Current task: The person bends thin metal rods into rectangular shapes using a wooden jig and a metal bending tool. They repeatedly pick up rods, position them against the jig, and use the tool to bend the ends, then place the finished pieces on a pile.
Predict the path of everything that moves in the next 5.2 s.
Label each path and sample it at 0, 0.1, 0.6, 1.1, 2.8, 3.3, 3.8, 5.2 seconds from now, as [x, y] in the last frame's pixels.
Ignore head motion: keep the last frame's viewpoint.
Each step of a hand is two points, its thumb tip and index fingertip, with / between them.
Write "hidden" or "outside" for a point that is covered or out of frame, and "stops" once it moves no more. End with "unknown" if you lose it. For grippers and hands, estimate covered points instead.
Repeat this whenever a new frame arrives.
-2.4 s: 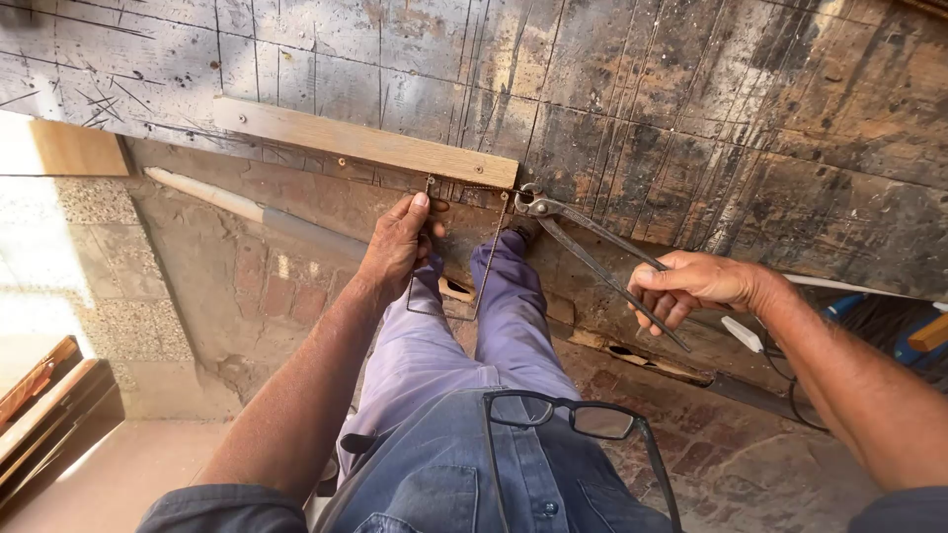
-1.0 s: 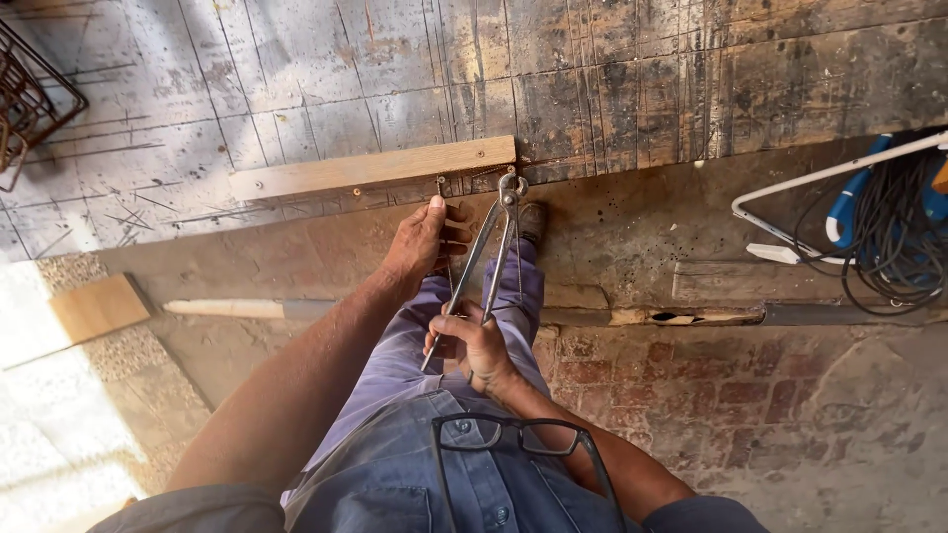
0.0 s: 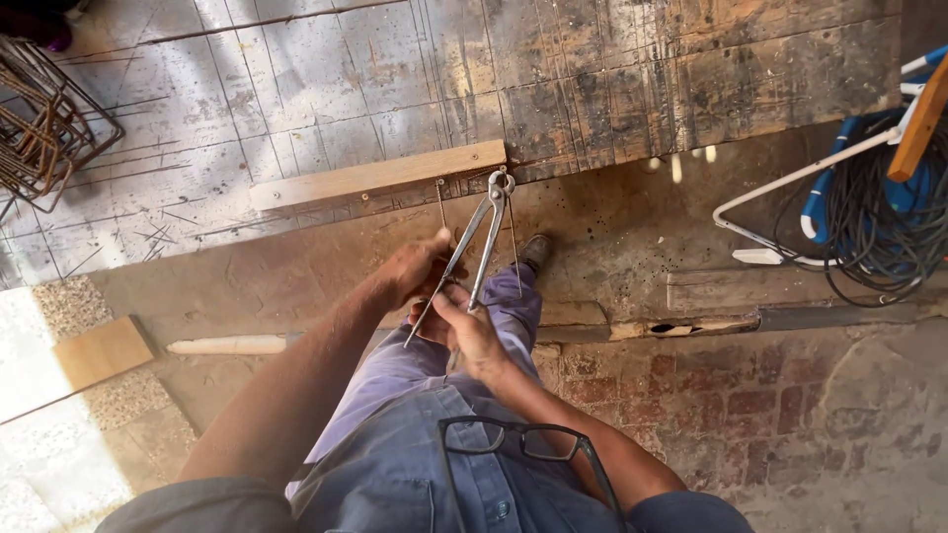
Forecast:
long-handled steel pincers: [471, 249] [482, 258] [564, 291] [596, 255] [605, 319] hidden hidden [611, 285]
left hand: [458, 229]/[467, 259] [466, 270]/[467, 279] [465, 308]/[462, 295] [394, 283]/[393, 282] unknown
right hand: [425, 292]/[426, 289] [447, 302]/[444, 297] [580, 326]/[580, 316] [599, 305]/[610, 317] [611, 357]/[615, 359] unknown

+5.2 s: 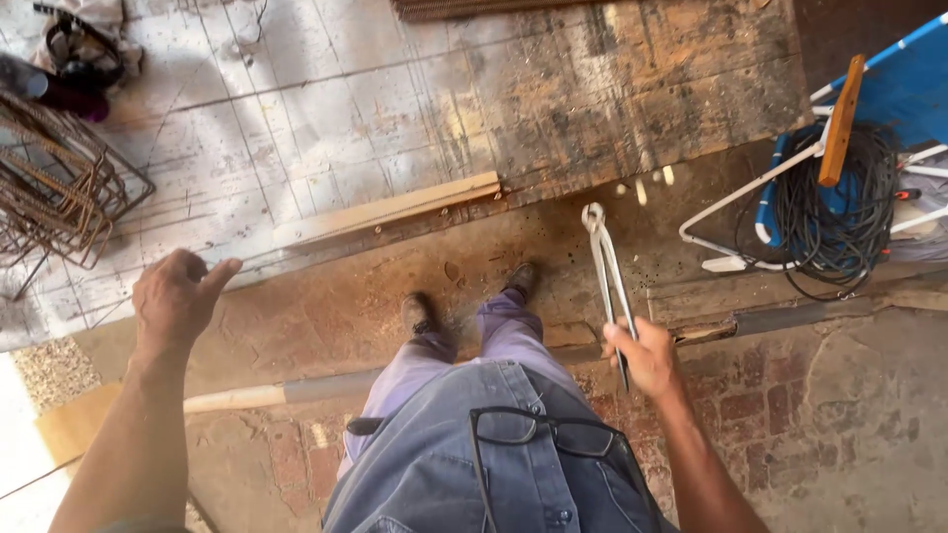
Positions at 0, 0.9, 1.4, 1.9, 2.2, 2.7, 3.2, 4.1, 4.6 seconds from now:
long-handled steel pincers: [610, 284] [578, 274] [593, 242] [604, 223] [584, 217] [577, 211] [564, 235] [469, 281] [527, 276]
thin metal rod: [274, 250] [294, 251] [310, 243] [333, 239] [328, 235] [327, 236] [319, 239] [296, 257] [303, 244]
left hand: [236, 262]/[204, 278] [233, 269]/[197, 274] [422, 231]/[396, 190] [410, 220]/[387, 204] [408, 216]/[390, 198] [405, 221]/[391, 201] [403, 224]/[386, 211] [401, 223]/[385, 209] [415, 219]/[412, 213]
right hand: [610, 328]/[608, 333] [592, 312]/[584, 303] [620, 270]/[607, 265] [647, 241]/[623, 246] [630, 222]/[607, 235] [618, 206]/[606, 229] [610, 279]/[611, 281] [423, 322]/[426, 324] [525, 312]/[510, 327]

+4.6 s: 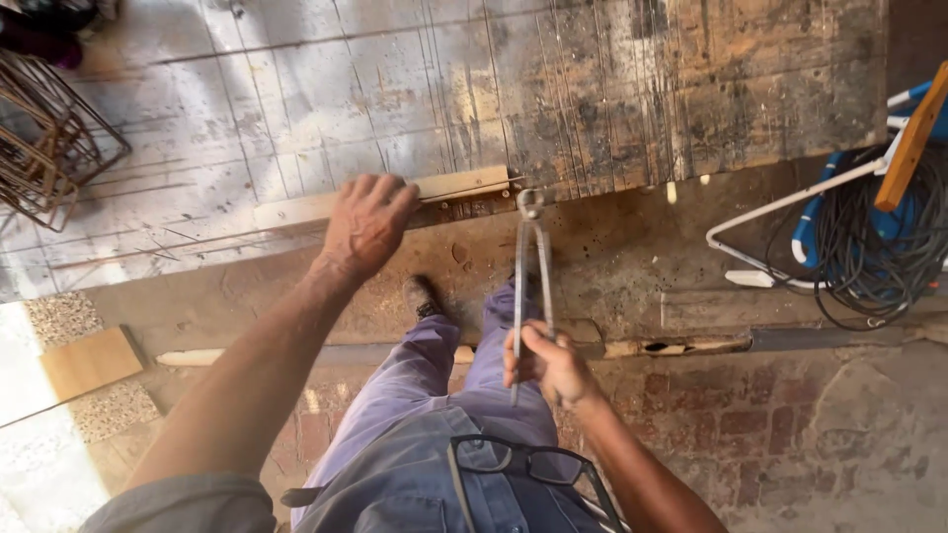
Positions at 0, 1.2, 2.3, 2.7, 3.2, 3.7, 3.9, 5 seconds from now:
long-handled steel pincers: [530, 284] [576, 137] [612, 192] [602, 217] [600, 213] [591, 227] [573, 257] [486, 286]
thin metal rod: [289, 225] [512, 189] [554, 186] [559, 181] [560, 185] [542, 200] [536, 208] [510, 229]
left hand: [415, 208]/[413, 201] [341, 232]/[362, 234] [371, 223]/[385, 243] stops
right hand: [523, 325]/[505, 337] [593, 203]/[601, 201] [653, 221]/[632, 223] [642, 218]/[619, 231] [633, 218]/[640, 250] [630, 277]/[639, 277] [588, 318]/[593, 318] [445, 327]/[450, 331]

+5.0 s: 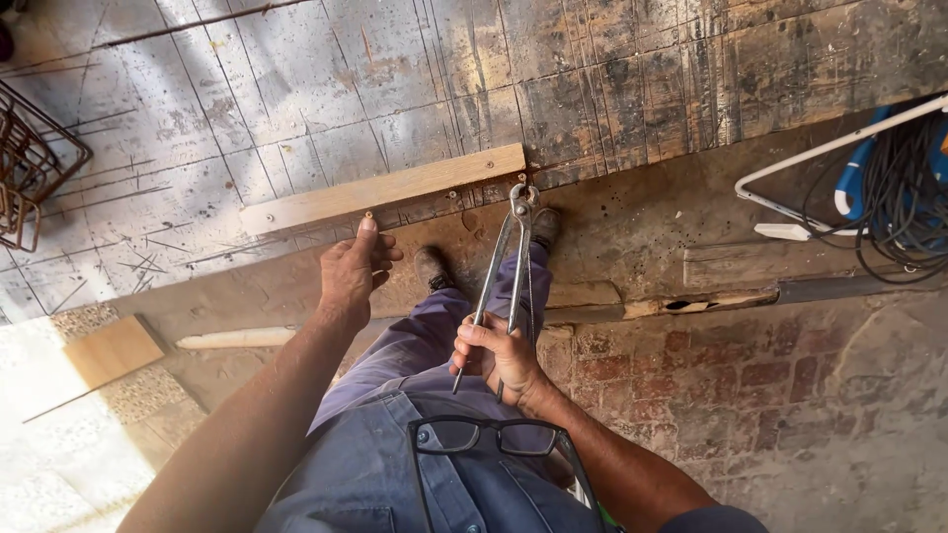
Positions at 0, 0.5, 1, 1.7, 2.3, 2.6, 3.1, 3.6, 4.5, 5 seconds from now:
long-handled steel pincers: [501, 278] [498, 277] [540, 275] [640, 199] [527, 93] [542, 88] [599, 129] [630, 208] [622, 202] [626, 199]
thin metal rod: [524, 215] [526, 214] [532, 209] [547, 174] [488, 183] [498, 179] [514, 179] stops
left hand: [370, 216]/[391, 241] [370, 218]/[391, 240] [368, 218]/[391, 240] [344, 251]/[374, 256] [450, 238]/[468, 253] [459, 230]/[473, 249] [444, 209]/[471, 226] [442, 211]/[467, 220] stops
right hand: [458, 327]/[464, 329] [457, 324]/[459, 324] [525, 334]/[506, 328] [593, 277]/[597, 277] [566, 164]/[567, 155] [581, 161]/[584, 149] [639, 180]/[641, 191] [673, 215]/[646, 224] [663, 217]/[663, 247] [689, 213]/[689, 250]

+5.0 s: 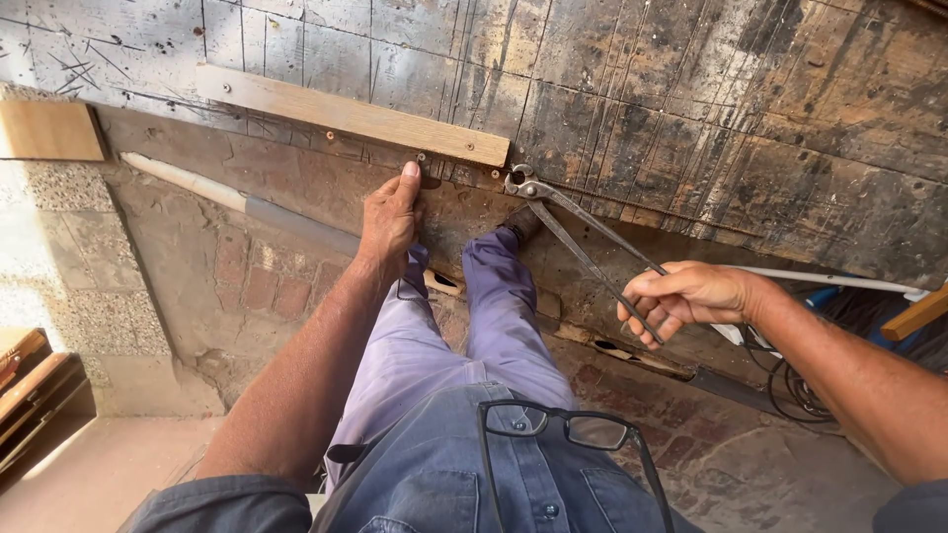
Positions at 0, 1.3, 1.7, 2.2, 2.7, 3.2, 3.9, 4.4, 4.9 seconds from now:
long-handled steel pincers: [590, 243] [582, 269] [587, 246] [587, 239] [587, 237] [562, 258] [483, 276] [457, 259] [446, 254]
left hand: [415, 161]/[434, 182] [415, 162]/[436, 184] [414, 165]/[426, 192] [412, 165]/[418, 196] [413, 163]/[421, 195] [418, 161]/[441, 186] [424, 165]/[445, 190] [428, 167]/[449, 199] [428, 169]/[448, 201]
right hand: [635, 285]/[619, 316] [610, 322]/[582, 304] [634, 284]/[602, 288] [635, 274]/[616, 313] [624, 282]/[633, 313] [572, 334]/[580, 350] [436, 341]/[435, 358] [394, 311]/[384, 327] [377, 296]/[367, 311]

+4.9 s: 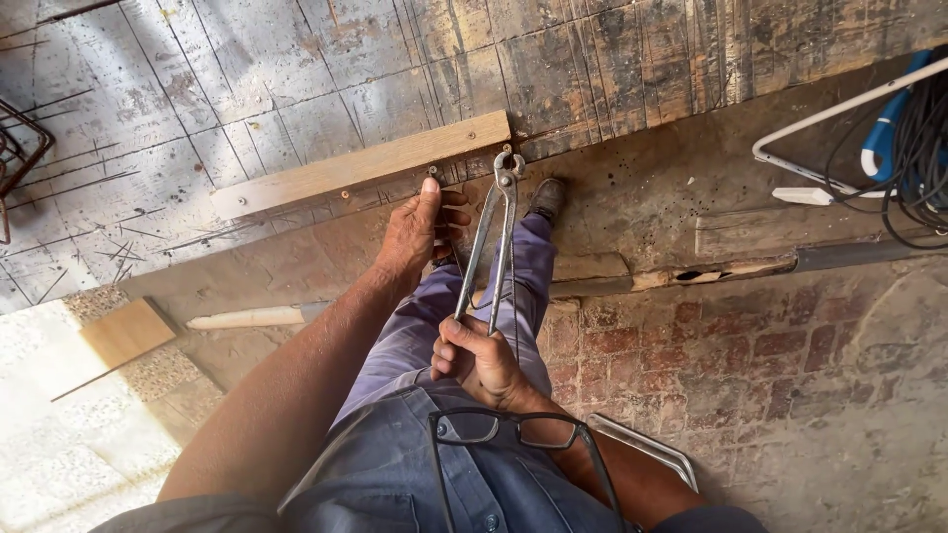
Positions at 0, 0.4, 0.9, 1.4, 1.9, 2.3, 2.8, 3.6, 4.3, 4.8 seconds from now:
long-handled steel pincers: [489, 249] [502, 255] [574, 240] [578, 228] [696, 122] [527, 82] [456, 48] [652, 176] [633, 161] [619, 171]
thin metal rod: [507, 152] [507, 154] [510, 154] [513, 149] [500, 112] [443, 176] [430, 173] [452, 169] stops
left hand: [434, 177]/[465, 199] [432, 178]/[460, 208] [431, 180]/[463, 207] [450, 191]/[462, 202] [424, 156]/[444, 161] [351, 202]/[404, 240] [342, 209]/[386, 251] stops
right hand: [446, 318]/[444, 337] [482, 329]/[456, 327] [541, 314]/[544, 313] [555, 312]/[560, 301] [644, 269]/[648, 229] [589, 196]/[588, 183] [524, 140]/[523, 129] [720, 210]/[686, 211] [708, 160]/[677, 188] [686, 205]/[694, 229]

